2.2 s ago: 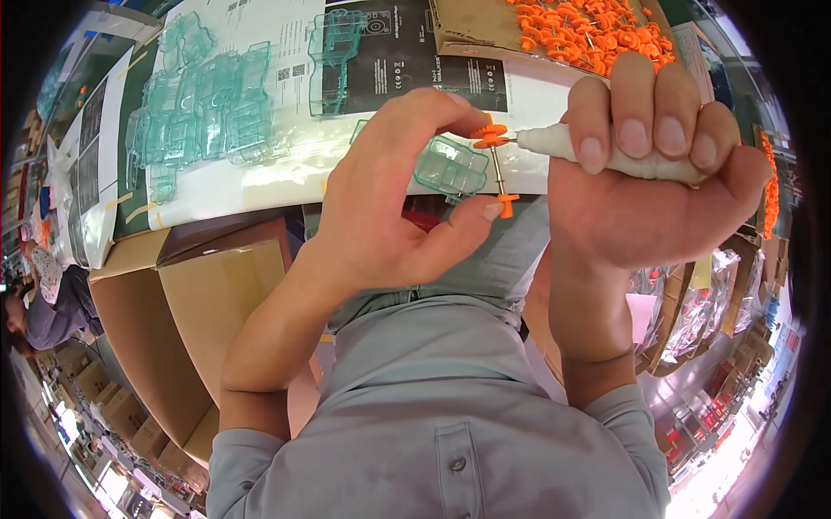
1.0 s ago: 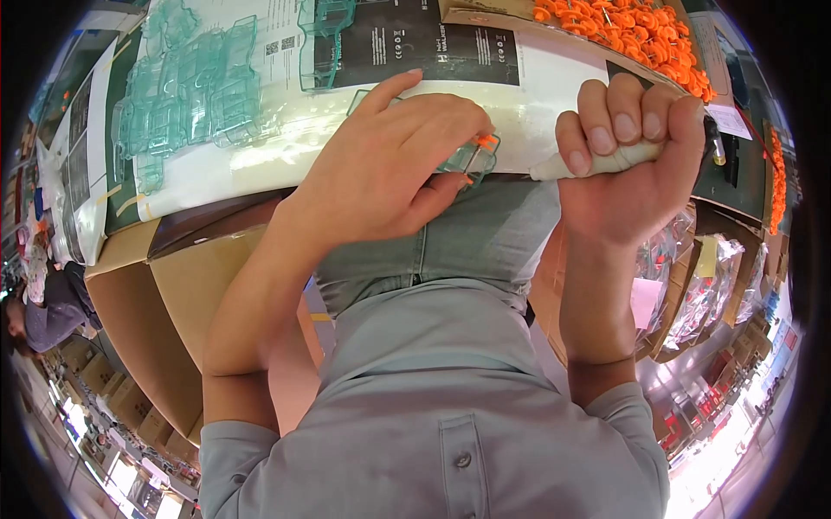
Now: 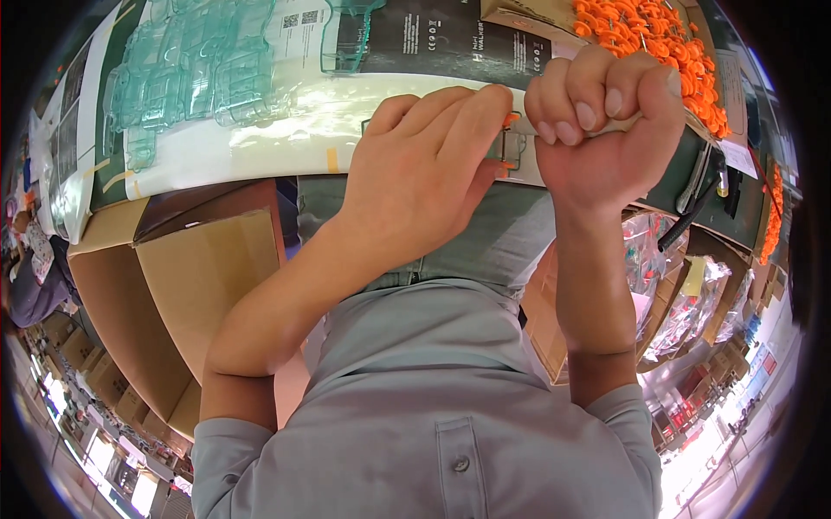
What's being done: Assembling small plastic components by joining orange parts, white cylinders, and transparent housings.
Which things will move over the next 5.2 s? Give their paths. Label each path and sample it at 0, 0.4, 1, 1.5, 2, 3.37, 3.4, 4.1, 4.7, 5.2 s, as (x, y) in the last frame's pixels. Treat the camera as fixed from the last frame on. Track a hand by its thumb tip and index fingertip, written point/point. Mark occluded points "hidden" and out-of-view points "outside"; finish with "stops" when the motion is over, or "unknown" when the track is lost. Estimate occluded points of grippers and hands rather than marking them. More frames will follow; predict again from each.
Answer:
white glue bottle: (591, 122) (589, 115) (606, 169) (624, 155) (603, 169) (676, 76) (678, 65) (618, 1) (638, 234) (681, 221)
axle with orange wheels: (505, 144) (501, 144) (490, 127) (494, 139) outside hidden hidden hidden hidden hidden
clear teal plastic housing: (474, 143) (475, 140) (471, 133) (474, 138) (503, 53) hidden hidden hidden hidden hidden
axle with orange wheels: hidden hidden hidden hidden hidden hidden hidden hidden (578, 128) (549, 162)
clear teal plastic housing: (349, 26) (349, 26) (349, 26) (349, 26) (349, 26) (471, 86) (487, 105) (504, 106) (443, 106) (443, 106)
left hand: (487, 161)/(505, 101) (486, 162)/(507, 98) (487, 154)/(509, 107) (489, 167)/(503, 92) (451, 121)/(459, 37) (418, 119)/(442, 70) (438, 138)/(466, 89) (490, 147)/(522, 108) (556, 153)/(544, 39) (510, 191)/(557, 86)
right hand: (671, 69)/(623, 116) (664, 70)/(621, 105) (703, 152)/(628, 164) (664, 101)/(607, 122) (569, 154)/(571, 129) (650, 55)/(649, 51) (648, 44)/(648, 41) (601, 0)/(623, 18) (555, 172)/(609, 162) (789, 246)/(739, 263)

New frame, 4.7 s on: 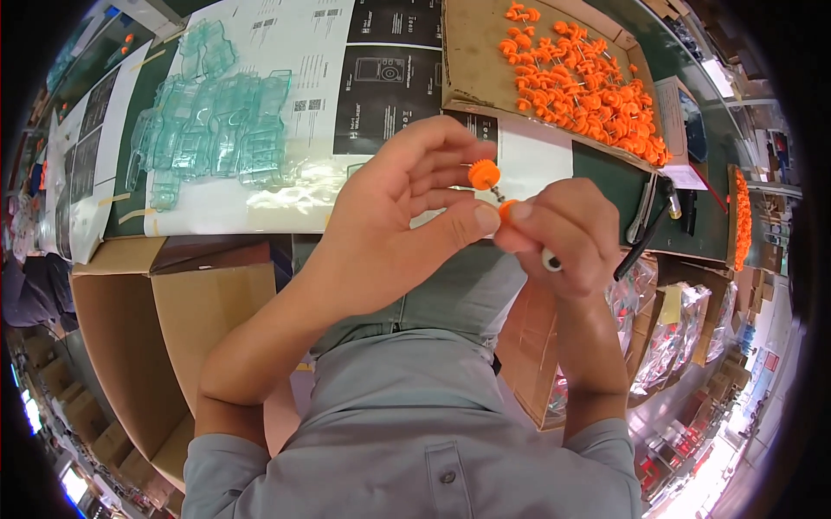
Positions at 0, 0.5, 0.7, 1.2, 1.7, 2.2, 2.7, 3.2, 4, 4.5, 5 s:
white glue bottle: (552, 259) (588, 243) (578, 240) (558, 237) (572, 228) (564, 235) (551, 207) (504, 161) (514, 170) (524, 212) (497, 198)
axle with orange wheels: (497, 193) (487, 231) (493, 240) (481, 232) (472, 225) (457, 194) (453, 191) (440, 186) (437, 201) (442, 201) (449, 212)
clear teal plastic housing: (409, 182) (409, 182) (409, 182) (409, 182) (409, 182) (418, 190) (422, 189) (417, 188) (414, 198) (413, 198) (403, 202)
left hand: (482, 213)/(473, 133) (458, 246)/(477, 168) (460, 250)/(481, 171) (452, 251)/(477, 181) (456, 239)/(470, 173) (443, 204)/(459, 163) (439, 204)/(449, 149) (440, 202)/(446, 146) (443, 205)/(447, 159) (446, 216)/(459, 172) (445, 214)/(450, 173)
right hand: (486, 227)/(519, 213) (700, 226)/(643, 257) (702, 223)/(648, 261) (674, 187)/(629, 238) (680, 196)/(638, 236) (649, 191)/(605, 223) (630, 163)/(587, 189) (565, 99)/(539, 132) (563, 103)/(535, 138) (608, 179)/(544, 196) (511, 167)/(493, 192)

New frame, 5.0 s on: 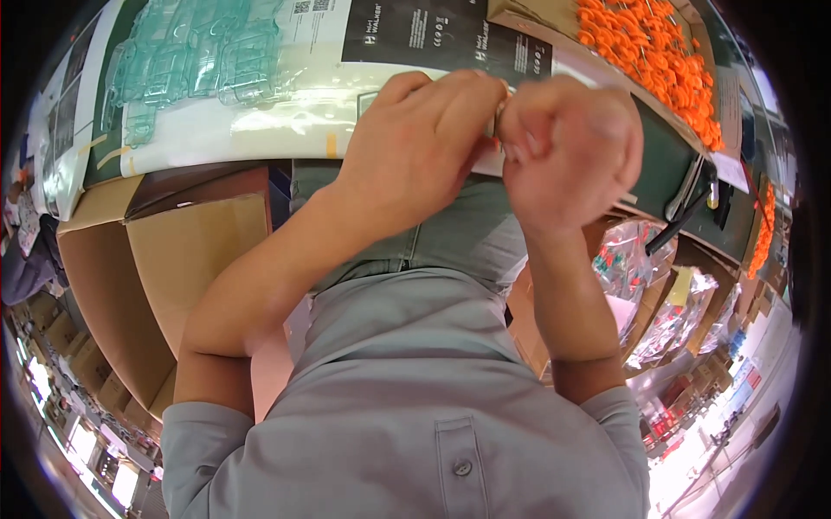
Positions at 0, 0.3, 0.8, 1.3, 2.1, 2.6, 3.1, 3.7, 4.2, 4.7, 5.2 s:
white glue bottle: (565, 136) (591, 125) (538, 138) (568, 182) (590, 181) (598, 187) (650, 134) (629, 31) (633, 136) (693, 201) (663, 187)
axle with orange wheels: (506, 143) (518, 157) (504, 118) outside hidden hidden hidden hidden hidden hidden hidden
clear teal plastic housing: (441, 119) (492, 162) (487, 121) outside hidden hidden hidden hidden hidden hidden hidden
axle with orange wheels: hidden hidden hidden hidden hidden hidden hidden hidden (569, 95) (558, 141) (559, 164)
clear teal plastic housing: outside outside outside outside outside outside (498, 114) (514, 128) (481, 126) stops
left hand: (480, 143)/(495, 94) (475, 144)/(486, 71) (454, 143)/(464, 69) outside outside (351, 12)/outside (464, 162)/(490, 111) (498, 172)/(513, 132) (537, 119)/(554, 26) (517, 161)/(556, 57) (513, 181)/(561, 93)
right hand: (595, 100)/(556, 127) (592, 59)/(569, 74) (499, 127)/(508, 84) (543, 163)/(548, 146) (565, 150)/(566, 144) (571, 155)/(572, 149) (622, 101)/(619, 96) (611, 20)/(616, 18) (587, 95)/(604, 87) (768, 197)/(736, 212) (766, 207)/(734, 235)

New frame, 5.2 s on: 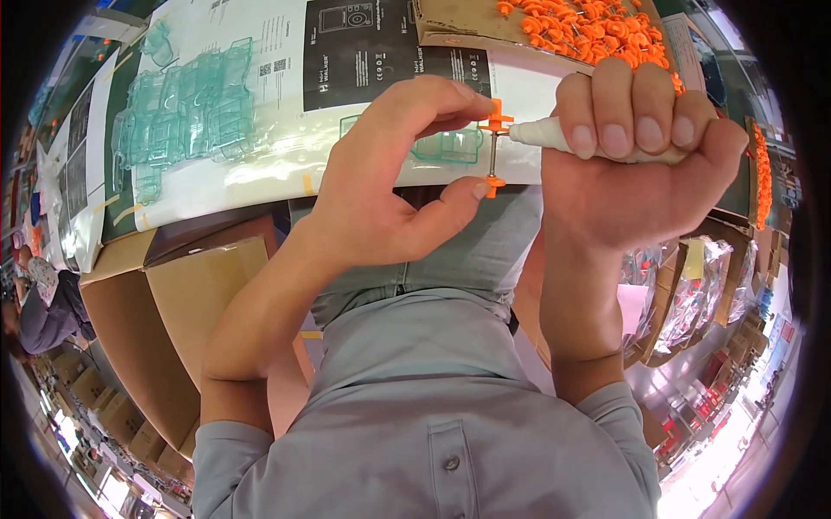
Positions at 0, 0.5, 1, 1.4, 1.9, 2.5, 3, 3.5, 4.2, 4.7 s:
white glue bottle: (600, 140) (584, 155) (561, 144) (536, 106) (509, 96) (524, 146) (527, 129) (502, 149) (524, 154) (550, 150)
axle with orange wheels: (495, 152) (460, 133) (457, 126) (440, 120) (426, 118) (419, 122) (419, 133) (419, 143) (440, 146) (441, 120)
left hand: (463, 180)/(470, 87) (445, 157)/(464, 101) (447, 156)/(466, 100) (444, 159)/(459, 95) (444, 158)/(458, 95) (452, 160)/(462, 106) (453, 159)/(462, 105) (436, 160)/(433, 102) (436, 163)/(437, 106) (425, 158)/(435, 97)
right hand: (721, 118)/(689, 159) (674, 105)/(645, 142) (645, 89)/(604, 117) (593, 41)/(564, 73) (567, 39)/(539, 74) (634, 114)/(560, 142) (524, 82)/(499, 111) (464, 145)/(467, 106) (477, 150)/(479, 112) (509, 143)/(501, 123)

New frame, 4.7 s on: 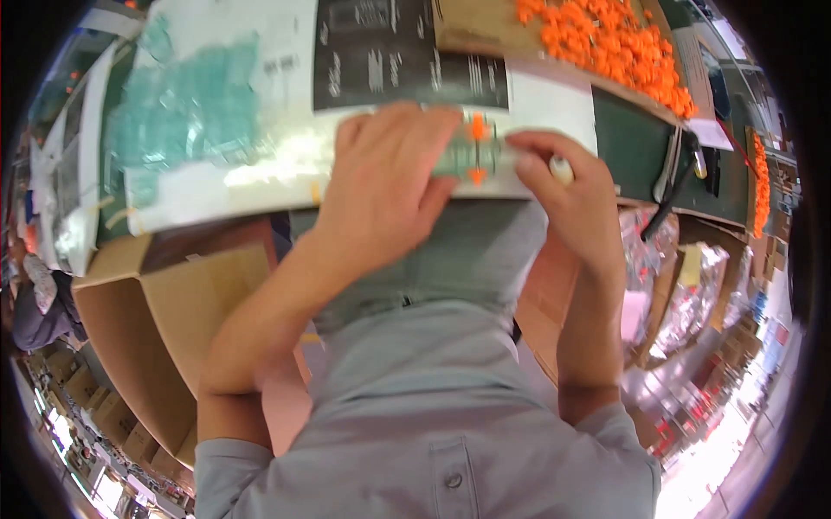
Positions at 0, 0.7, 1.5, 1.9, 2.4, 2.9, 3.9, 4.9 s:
white glue bottle: (561, 169) (562, 187) (561, 177) (589, 153) (573, 37) (662, 117) (612, 176) (606, 168)
clear teal plastic housing: (452, 152) outside outside outside outside hidden hidden hidden
axle with orange wheels: hidden hidden hidden hidden hidden (573, 66) (498, 165) (491, 170)
clear teal plastic housing: (157, 39) (187, 15) outside (453, 164) (467, 136) (439, 136) stops
left hand: (438, 173)/(453, 113) outside (230, 5)/outside (435, 210)/(468, 166) (456, 168)/(470, 130) (487, 122)/(476, 67) (470, 190)/(488, 105) (470, 198)/(488, 115)
right hand: (521, 160)/(513, 139) (529, 169)/(523, 161) (527, 162)/(523, 153) (561, 129)/(558, 124) (565, 45)/(576, 41) (592, 64)/(601, 55) (743, 158)/(702, 200) (729, 152)/(691, 200)

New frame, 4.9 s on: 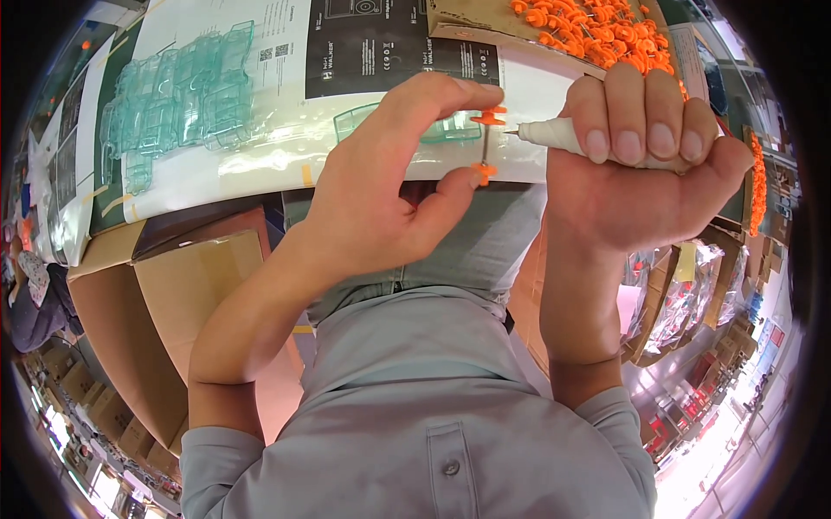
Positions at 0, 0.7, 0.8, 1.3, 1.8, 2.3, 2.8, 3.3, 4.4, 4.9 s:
white glue bottle: (604, 144) (560, 112) (548, 104) (527, 87) (568, 131) (555, 142) (523, 122) (505, 135) (553, 164) (562, 158)
axle with orange wheels: (486, 145) (459, 100) (451, 100) (414, 88) (414, 94) (412, 90) (405, 89) (390, 95) hidden hidden
clear teal plastic housing: (413, 126) (427, 120) (426, 121) (420, 121) (418, 116) (411, 111) (401, 105) (401, 108) hidden hidden
left hand: (464, 175)/(483, 87) (454, 139)/(464, 88) (452, 141)/(463, 91) (450, 140)/(460, 89) (455, 143)/(470, 93) (460, 145)/(469, 98) (454, 142)/(468, 96) (427, 147)/(435, 79) unknown
right hand: (728, 133)/(692, 176) (650, 79)/(601, 110) (637, 66)/(586, 95) (590, 14)/(558, 53) (653, 90)/(589, 116) (661, 116)/(593, 135) (623, 87)/(551, 124) (474, 115)/(477, 84) (522, 142)/(521, 135) (530, 137)/(528, 133)

